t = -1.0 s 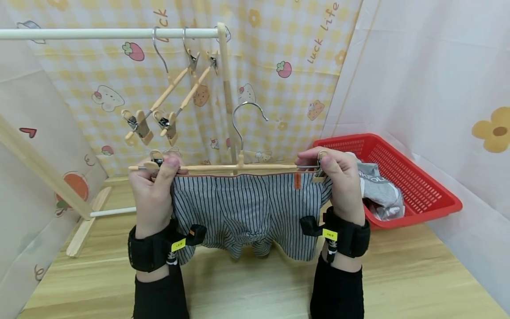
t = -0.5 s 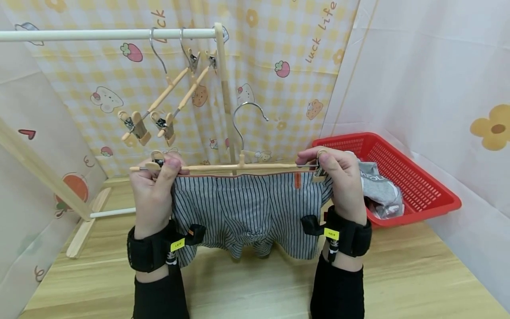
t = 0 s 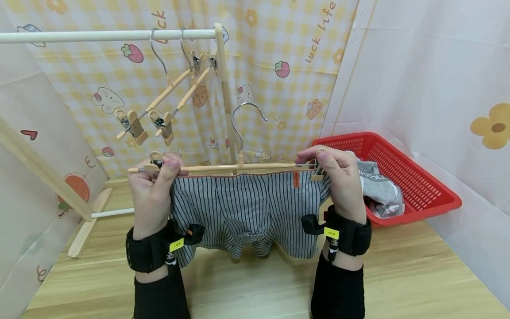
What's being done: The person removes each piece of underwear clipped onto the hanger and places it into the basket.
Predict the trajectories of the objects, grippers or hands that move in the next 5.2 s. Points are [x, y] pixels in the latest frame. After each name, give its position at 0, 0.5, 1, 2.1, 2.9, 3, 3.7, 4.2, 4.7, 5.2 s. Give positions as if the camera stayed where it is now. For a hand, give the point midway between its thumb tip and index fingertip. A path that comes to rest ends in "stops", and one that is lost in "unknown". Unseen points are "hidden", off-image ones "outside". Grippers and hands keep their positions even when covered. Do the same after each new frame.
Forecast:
gray striped boxer briefs: [249, 213] [236, 226] [206, 246] stops
left hand: [176, 164] [175, 163] [174, 164] [179, 168] [168, 170] [168, 170] [170, 170] [167, 166] stops

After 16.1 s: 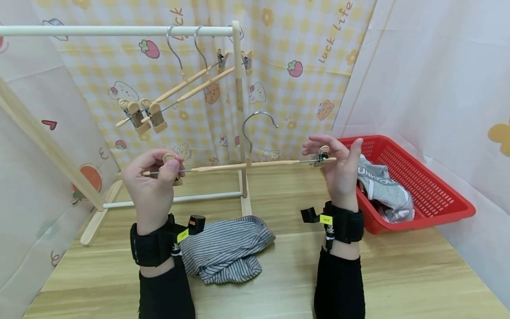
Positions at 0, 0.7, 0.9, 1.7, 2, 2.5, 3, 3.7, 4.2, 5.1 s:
wooden clip hanger: [248, 165] [248, 170] [249, 171] [250, 178] [248, 177] [245, 177] [245, 178] [243, 175] stops
gray striped boxer briefs: [227, 249] [227, 249] [227, 249] [227, 249] [227, 249] [227, 249] [230, 258] [255, 220] [281, 179] [338, 138]
left hand: [173, 159] [169, 161] [170, 161] [169, 165] [167, 166] stops
right hand: [331, 136] [264, 155] [250, 162] [214, 196] [209, 204] [204, 221] [210, 243] [248, 196] [284, 164] [348, 140]

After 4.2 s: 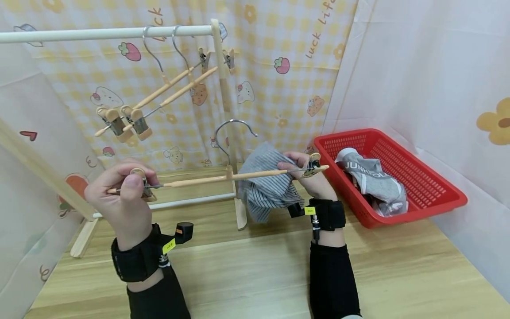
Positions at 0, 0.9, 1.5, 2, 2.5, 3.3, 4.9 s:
wooden clip hanger: [229, 176] [229, 177] [229, 177] [227, 175] [228, 174] [230, 171] [190, 170]
gray striped boxer briefs: [269, 181] [326, 135] [374, 136] [399, 177] [407, 186] stops
left hand: [142, 174] [143, 174] [142, 174] [140, 174] [141, 171] [144, 168] [87, 181]
right hand: [274, 164] [337, 136] [380, 139] [405, 152] [376, 131] [298, 150] [221, 145]

